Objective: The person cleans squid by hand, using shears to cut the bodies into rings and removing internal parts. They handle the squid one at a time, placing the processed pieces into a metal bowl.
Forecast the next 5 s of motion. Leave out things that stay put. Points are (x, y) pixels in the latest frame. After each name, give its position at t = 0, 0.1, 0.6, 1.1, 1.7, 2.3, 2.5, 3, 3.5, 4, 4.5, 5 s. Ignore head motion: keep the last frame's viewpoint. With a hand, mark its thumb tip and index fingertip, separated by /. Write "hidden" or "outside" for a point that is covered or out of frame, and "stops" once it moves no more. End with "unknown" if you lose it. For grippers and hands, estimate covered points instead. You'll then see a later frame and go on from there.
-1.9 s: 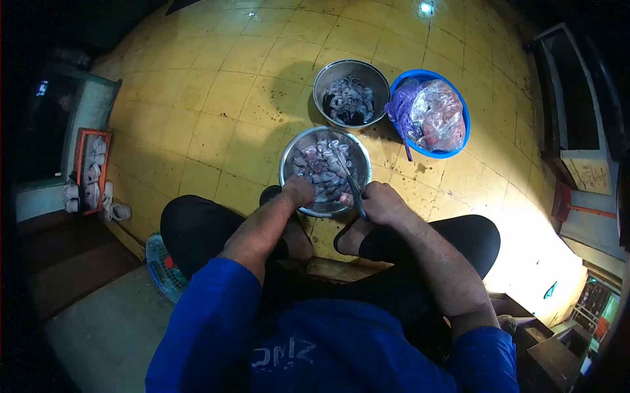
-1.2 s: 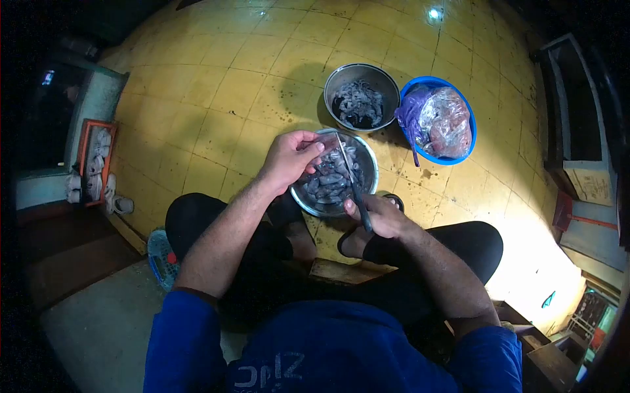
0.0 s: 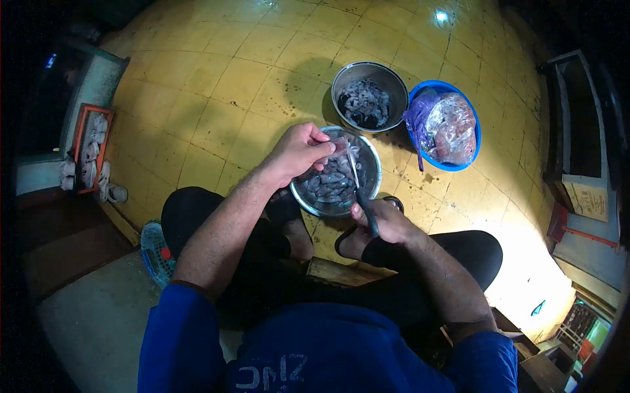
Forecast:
black-handled shears: (358, 191) (357, 191) (357, 192) (362, 185) (356, 192) (359, 187) (358, 185) (362, 184) (356, 190) (361, 186) (366, 180) (367, 180)
raw squid body: (336, 147) (337, 152) (337, 159) (338, 145) (338, 159) (339, 152) (342, 159) (337, 145) (338, 154) (340, 170) hidden hidden
left hand: (333, 145)/(326, 142) (337, 150)/(330, 146) (340, 159)/(335, 155) (333, 143)/(329, 141) (339, 158)/(334, 154) (337, 151)/(337, 146) (339, 159)/(340, 154) (334, 143)/(334, 138) (339, 150)/(333, 147) (344, 168)/(341, 166) (313, 172)/(314, 171) (323, 172)/(326, 164)
right hand: (352, 206)/(363, 218) (350, 207)/(363, 220) (348, 210)/(368, 227) (354, 200)/(366, 220) (347, 212)/(367, 226) (353, 204)/(365, 222) (353, 204)/(365, 223) (354, 200)/(363, 213) (345, 213)/(366, 221) (351, 206)/(375, 217) (357, 199)/(377, 211) (357, 199)/(380, 209)

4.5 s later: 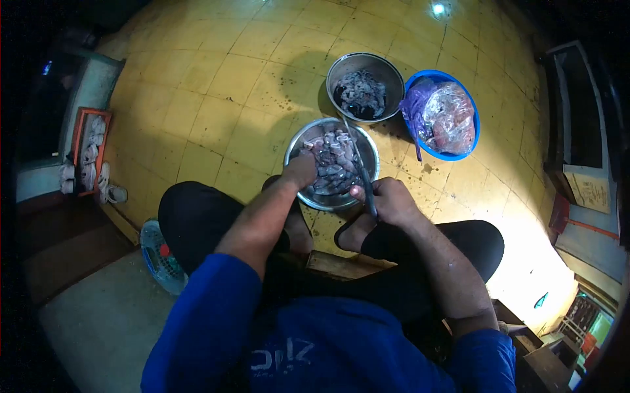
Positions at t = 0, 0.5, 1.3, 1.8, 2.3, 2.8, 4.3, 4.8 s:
black-handled shears: (362, 170) (363, 170) (357, 176) (354, 180) (352, 188) stops
raw squid body: hidden (317, 156) (327, 133) (325, 136) (336, 161) (331, 144) (332, 147) (334, 154)
left hand: (310, 164)/(311, 164) (319, 164)/(323, 156) (334, 132)/(324, 129) (331, 135)/(324, 131) (336, 161)/(331, 156) (331, 142)/(325, 136) (334, 146)/(330, 142) (338, 156)/(333, 151)
right hand: (353, 189)/(375, 201) (353, 189)/(378, 199) (348, 195)/(359, 206) (344, 202)/(362, 216) (340, 201)/(360, 226) (345, 196)/(361, 219) (341, 198)/(360, 224) (339, 204)/(362, 224)

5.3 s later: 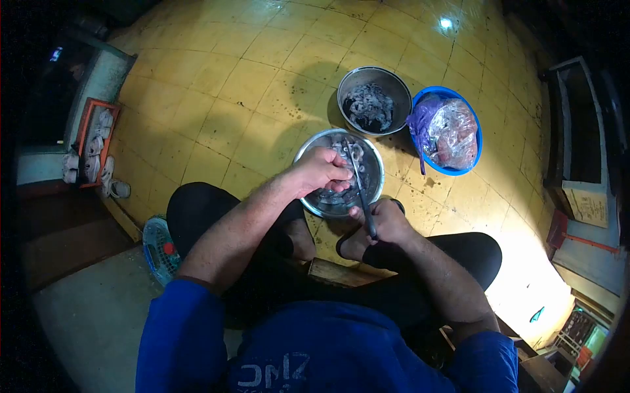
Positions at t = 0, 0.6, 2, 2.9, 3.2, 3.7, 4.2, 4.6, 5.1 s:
black-handled shears: (361, 192) (360, 192) (366, 191) (373, 181) (374, 179) (363, 191) (361, 192) stops
raw squid body: (348, 171) (346, 153) (346, 169) hidden hidden hidden hidden hidden hidden
raw squid body: hidden hidden hidden hidden (335, 156) (336, 144) (342, 160) (345, 171) (341, 161)
left hand: (350, 171)/(347, 169) (345, 154)/(342, 149) (349, 167)/(347, 167) (335, 186)/(337, 178) (342, 162)/(339, 147) (335, 145)/(326, 137) (345, 159)/(337, 152) (347, 170)/(342, 163) (346, 161)/(340, 154)
right hand: (351, 209)/(373, 227) (352, 204)/(365, 229) (356, 208)/(378, 219) (361, 202)/(382, 210) (362, 202)/(379, 208) (358, 206)/(362, 220) (353, 205)/(367, 231) (353, 208)/(372, 233) (355, 204)/(365, 233)

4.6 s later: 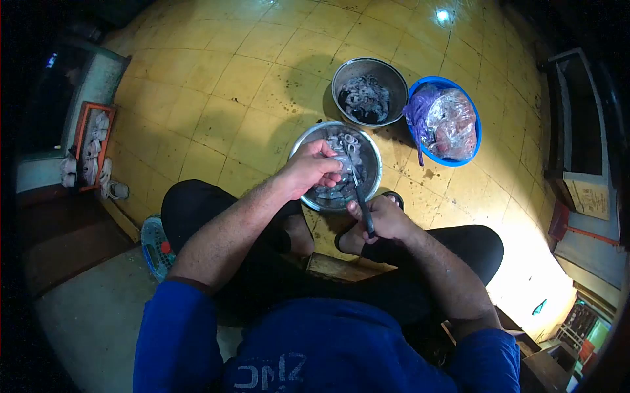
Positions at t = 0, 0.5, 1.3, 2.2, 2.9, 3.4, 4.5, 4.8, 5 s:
black-handled shears: (358, 191) (355, 189) (360, 185) (356, 189) (357, 187) (357, 187) (382, 165) (372, 178) (369, 177)
raw squid body: (340, 163) (335, 154) (338, 153) (341, 160) (336, 149) (339, 151) hidden hidden hidden
left hand: (342, 163)/(336, 156) (340, 153)/(334, 146) (339, 153)/(338, 149) (344, 159)/(338, 155) (336, 148)/(334, 143) (343, 152)/(337, 147) (317, 164)/(319, 159) (320, 180)/(320, 176) (317, 175)/(314, 170)
right hand: (348, 201)/(370, 226) (350, 197)/(362, 227) (350, 199)/(370, 222) (345, 203)/(367, 226) (349, 196)/(364, 227) (346, 199)/(366, 225) (372, 184)/(394, 200) (365, 195)/(390, 200) (361, 195)/(387, 202)

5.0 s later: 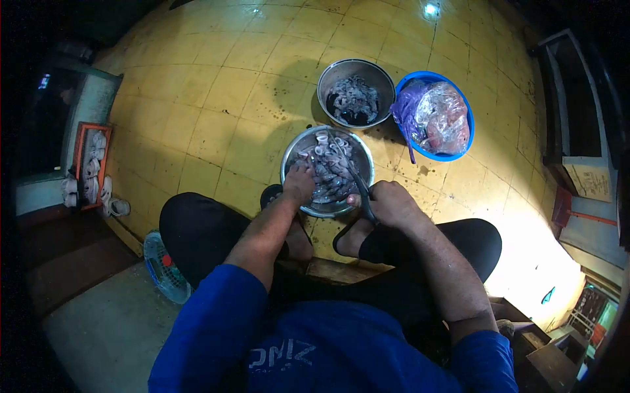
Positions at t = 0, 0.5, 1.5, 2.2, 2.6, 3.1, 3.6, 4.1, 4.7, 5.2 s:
black-handled shears: (357, 180) (356, 176) (343, 193) (343, 191) (343, 193) (343, 190) (343, 193) (350, 187) (342, 191) (343, 192)
raw squid body: hidden (314, 149) (323, 168) (325, 160) (327, 169) (323, 155) (324, 166) (320, 157) (322, 152) (323, 160)
left hand: (309, 181)/(307, 176) (310, 152)/(309, 145) (327, 168)/(321, 164) (323, 157)/(317, 153) (328, 167)/(322, 163) (318, 152)/(314, 148) (324, 162)/(320, 158) (317, 153)/(317, 147) (318, 149)/(314, 144) (324, 159)/(320, 154)
right hand: (350, 198)/(378, 203) (340, 202)/(355, 212) (334, 208)/(359, 230) (336, 205)/(357, 229) (335, 207)/(356, 232) (337, 201)/(357, 230) (335, 208)/(357, 231) (340, 197)/(360, 225) (337, 204)/(352, 229) (334, 207)/(359, 231)

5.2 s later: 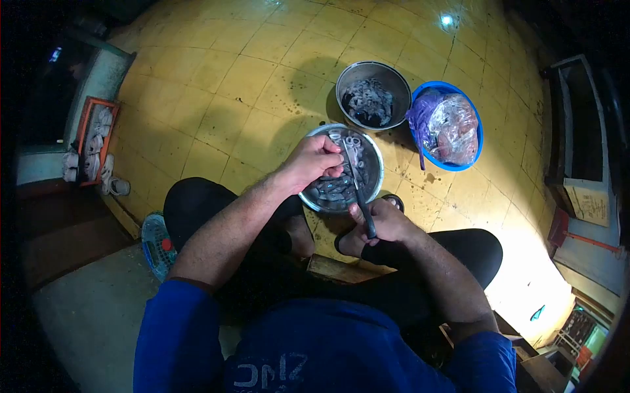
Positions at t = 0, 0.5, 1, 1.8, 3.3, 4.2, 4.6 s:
black-handled shears: (357, 191) (357, 189) (357, 191) (358, 190) (369, 185) (370, 180) (360, 188)
raw squid body: hidden hidden hidden hidden hidden (325, 134) (340, 149)
left hand: (341, 155)/(338, 151) (338, 145)/(335, 140) (341, 155)/(340, 152) (340, 147)/(337, 142) (331, 190)/(337, 182) (323, 135)/(319, 123) (343, 149)/(333, 141)
right hand: (349, 204)/(369, 230) (354, 199)/(362, 230) (349, 205)/(368, 230) (353, 199)/(364, 228) (362, 204)/(385, 209) (365, 195)/(365, 214) (352, 206)/(362, 219)

